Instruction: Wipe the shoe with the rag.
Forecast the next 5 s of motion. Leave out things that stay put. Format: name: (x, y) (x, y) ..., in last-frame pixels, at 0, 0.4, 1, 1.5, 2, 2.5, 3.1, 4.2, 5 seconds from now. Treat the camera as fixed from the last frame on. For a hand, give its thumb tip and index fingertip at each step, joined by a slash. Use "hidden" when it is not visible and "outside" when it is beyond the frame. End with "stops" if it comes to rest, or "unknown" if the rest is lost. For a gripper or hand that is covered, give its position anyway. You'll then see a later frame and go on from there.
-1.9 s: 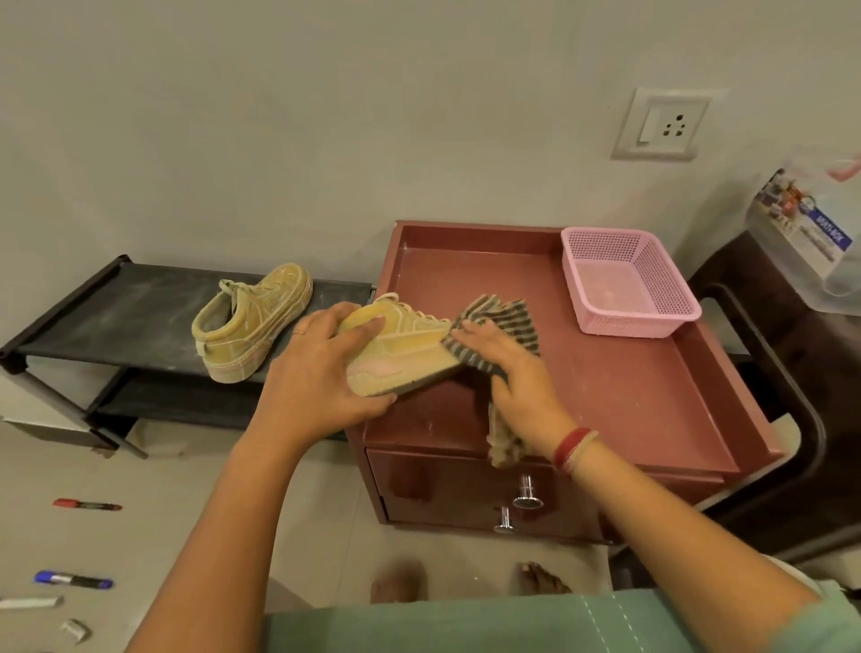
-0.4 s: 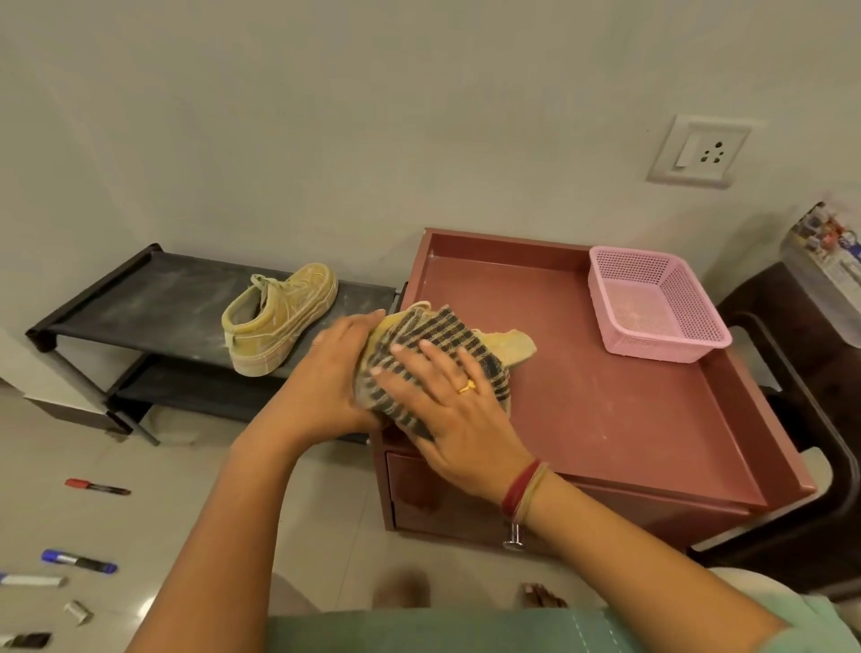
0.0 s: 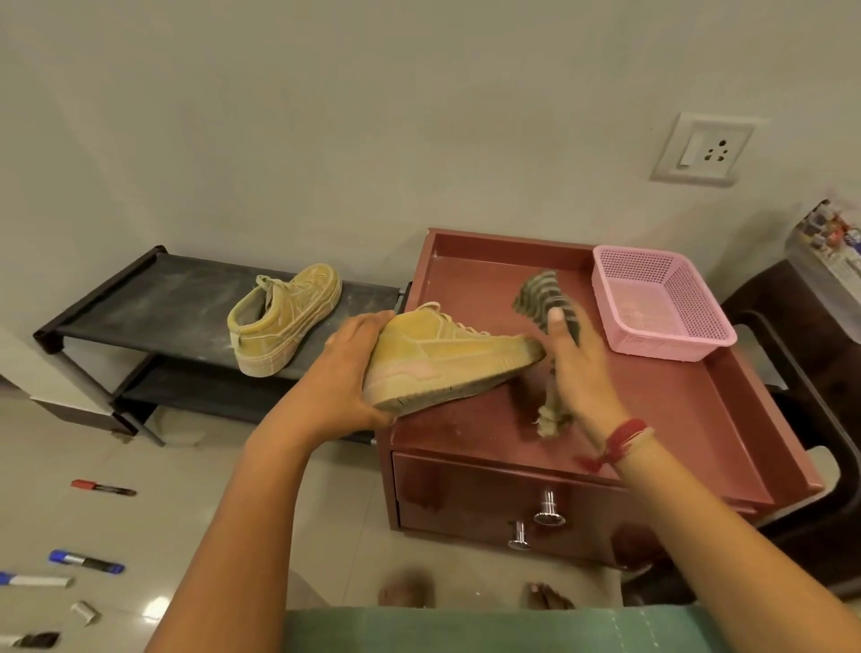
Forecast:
yellow sneaker: (441, 359) (426, 360) (436, 361) (424, 356) (419, 354) (433, 357) (424, 356) (446, 369) (363, 289)
striped rag: (549, 330) (509, 357) (506, 348) (504, 352) (480, 355) (526, 320) (527, 350) (519, 361) (542, 368)
left hand: (400, 416)/(396, 307) (394, 414)/(393, 309) (395, 413)/(396, 309) (391, 421)/(388, 302) (392, 404)/(370, 299) (389, 409)/(374, 313) (377, 406)/(359, 308) (406, 428)/(406, 325) (350, 368)/(297, 267)
right hand: (553, 305)/(544, 290) (473, 374)/(468, 327) (504, 341)/(501, 321) (479, 388)/(460, 348) (480, 349)/(466, 330) (534, 320)/(505, 310) (539, 320)/(516, 335) (522, 361)/(511, 341) (571, 326)/(533, 342)

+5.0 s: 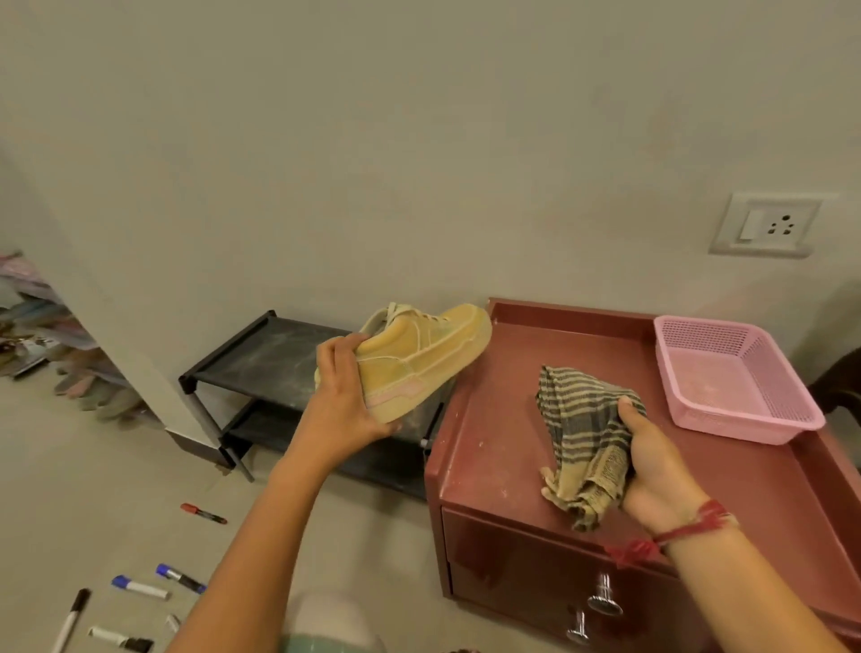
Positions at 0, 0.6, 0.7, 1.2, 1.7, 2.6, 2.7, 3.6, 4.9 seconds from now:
yellow sneaker: (417, 357) (418, 367) (419, 373) (410, 373) stops
yellow sneaker: (360, 370) (360, 370) (360, 370) (360, 370) (356, 365) (544, 425) (535, 426) (487, 425) (506, 436)
striped rag: (587, 438) (539, 411) (536, 415) (538, 418) (529, 410) (643, 413) (644, 391) (510, 408) (526, 433)
left hand: (406, 423)/(369, 337) (393, 420)/(397, 362) (390, 431)/(399, 370) (327, 446)/(330, 372) (336, 416)/(327, 366) (506, 478)/(505, 378) (497, 481)/(499, 383) (468, 473)/(467, 372) (471, 490)/(471, 387)
right hand: (613, 398)/(578, 411) (558, 371)/(533, 384) (555, 371)/(529, 385) (549, 377)/(529, 390) (538, 378)/(518, 390) (671, 425)/(632, 369) (668, 416)/(638, 352) (518, 432)/(479, 414) (522, 480)/(481, 437)

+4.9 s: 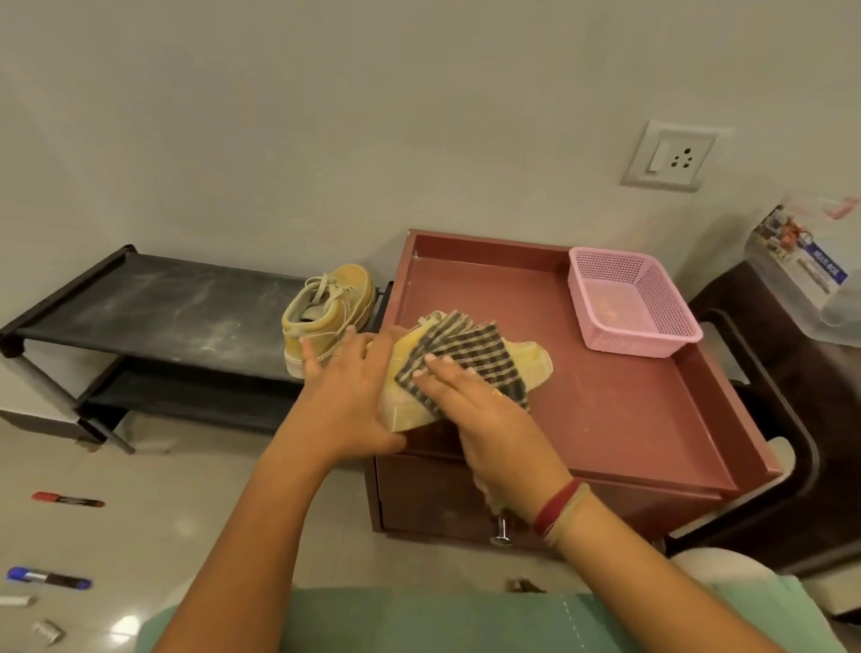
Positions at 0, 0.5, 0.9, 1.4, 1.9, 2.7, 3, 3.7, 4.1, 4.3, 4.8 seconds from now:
yellow sneaker: (451, 370) (429, 366) (446, 365) (445, 374) (448, 373) (443, 365) (455, 365) (452, 365) (442, 368) (451, 367) (455, 369)
striped rag: (468, 366) (500, 359) (477, 368) (457, 360) (492, 376) (505, 357) (541, 370) (534, 356) (502, 365) (530, 358) (552, 384)
left hand: (412, 430)/(406, 322) (423, 421)/(398, 322) (429, 422)/(409, 321) (419, 425)/(409, 321) (428, 425)/(429, 322) (420, 419)/(412, 320) (422, 423)/(422, 319) (420, 422)/(425, 319) (418, 425)/(418, 322) (429, 426)/(426, 322) (415, 427)/(422, 320)
right hand: (466, 414)/(421, 375) (496, 375)/(459, 335) (481, 409)/(433, 368) (451, 370)/(411, 344) (476, 338)/(444, 319) (508, 361)/(476, 326) (541, 353)/(511, 322) (512, 379)/(482, 348) (487, 383)/(455, 358) (516, 367)/(491, 340) (552, 337)/(534, 311)

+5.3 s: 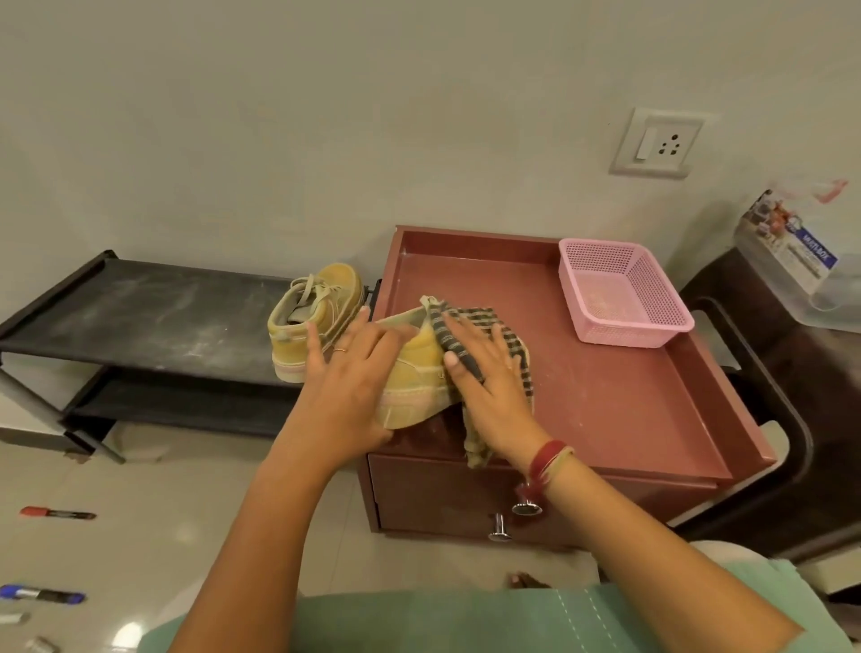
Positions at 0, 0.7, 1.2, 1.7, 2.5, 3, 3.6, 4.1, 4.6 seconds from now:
yellow sneaker: (428, 365) (427, 364) (425, 358) (429, 353) (444, 357) (446, 366) stops
striped rag: (480, 361) (442, 367) (513, 363) (519, 372) (529, 373) (524, 386) (550, 387) (534, 396) (539, 406)
left hand: (401, 421)/(414, 332) (394, 421)/(405, 319) (385, 422)/(402, 314) (382, 411)/(397, 303) (385, 408)/(417, 323) (400, 398)/(413, 355) (410, 389)/(397, 355) (409, 401)/(394, 381) (411, 393)/(395, 370)
right hand: (441, 350)/(439, 311) (425, 368)/(415, 325) (479, 378)/(470, 337) (499, 347)/(499, 313) (521, 327)/(512, 312) (494, 374)/(485, 342) (551, 335)/(543, 316) (513, 386)/(482, 359) (532, 368)/(506, 344)

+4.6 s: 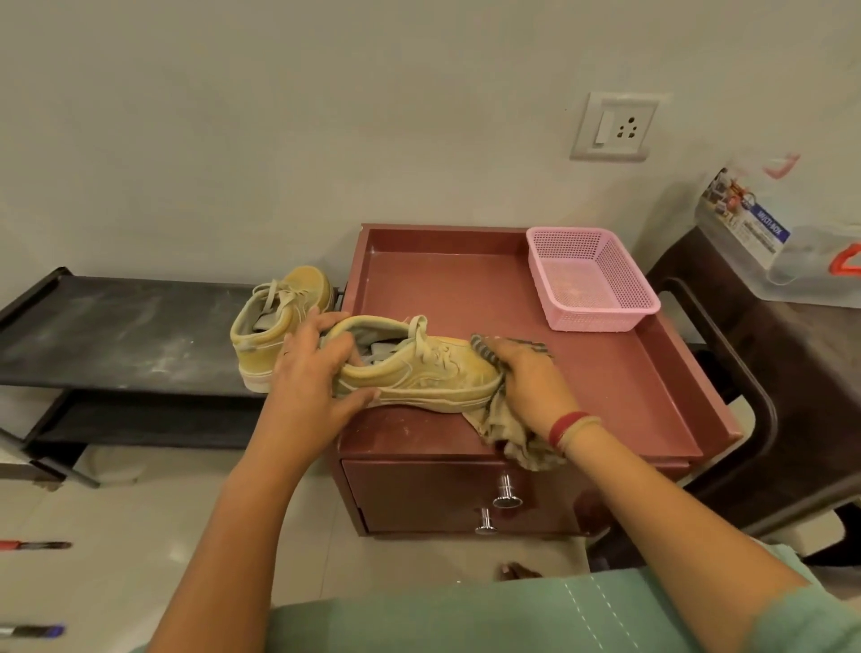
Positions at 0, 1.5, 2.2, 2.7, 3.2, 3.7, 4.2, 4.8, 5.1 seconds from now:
yellow sneaker: (413, 368) (409, 367) (411, 367) (406, 367) (414, 342) (421, 304) (403, 318) (420, 333) (415, 344)
striped rag: (511, 399) (516, 402) (518, 410) (515, 406) (534, 351) (458, 319) (442, 336) (441, 339) (438, 346)
left hand: (377, 396)/(357, 374) (379, 389)/(360, 360) (383, 387)/(363, 354) (356, 329)/(319, 360) (403, 368)/(335, 283) (480, 357)/(384, 226) (462, 378)/(384, 251) (449, 369)/(385, 282) (436, 378)/(378, 294)
right hand: (502, 361)/(476, 338) (490, 396)/(467, 349) (514, 386)/(495, 351) (475, 378)/(468, 343) (548, 300)/(539, 285) (441, 352)/(415, 300) (424, 375)/(394, 333) (423, 357)/(400, 315) (416, 353)/(396, 313)

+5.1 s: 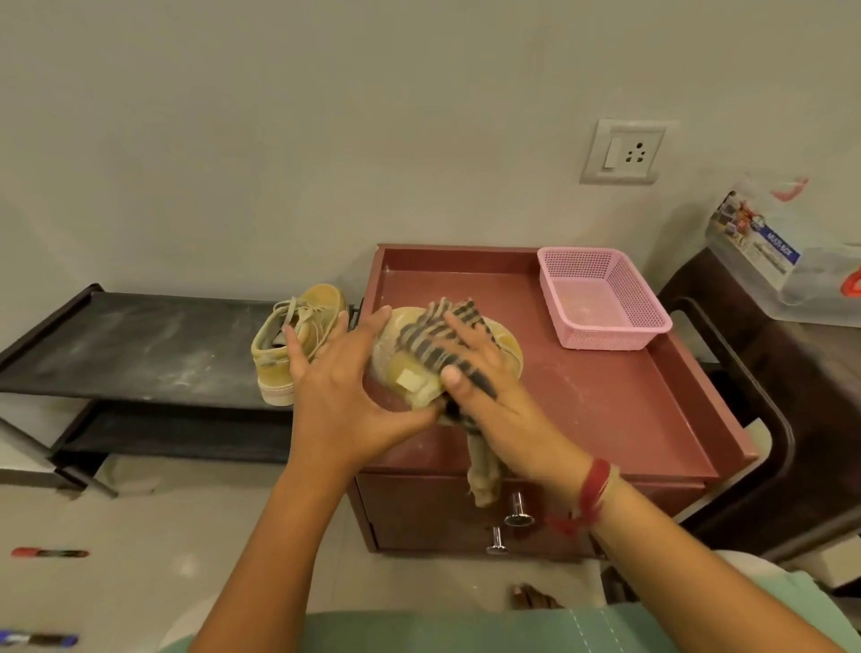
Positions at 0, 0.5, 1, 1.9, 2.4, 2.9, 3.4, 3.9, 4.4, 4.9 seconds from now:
yellow sneaker: (430, 359) (432, 358) (420, 368) (417, 378) (414, 382) (409, 383) (410, 391) (416, 379) (413, 377) (415, 383)
striped rag: (453, 362) (433, 369) (493, 384) (436, 387) (452, 388) (495, 403) (472, 381) (448, 384) (476, 387) (450, 383)
left hand: (450, 393)/(396, 312) (438, 393)/(390, 319) (424, 403)/(373, 321) (411, 421)/(363, 353) (410, 423)/(362, 359) (400, 411)/(351, 361) (411, 435)/(396, 361) (403, 416)/(388, 359) (410, 394)/(392, 336) (412, 409)/(392, 367)
right hand: (432, 368)/(413, 330) (413, 404)/(387, 365) (489, 328)/(474, 321) (409, 397)/(397, 362) (432, 383)/(427, 343) (481, 361)/(480, 329) (444, 362)/(434, 329) (426, 393)/(414, 352) (445, 356)/(443, 327) (429, 383)/(412, 351)

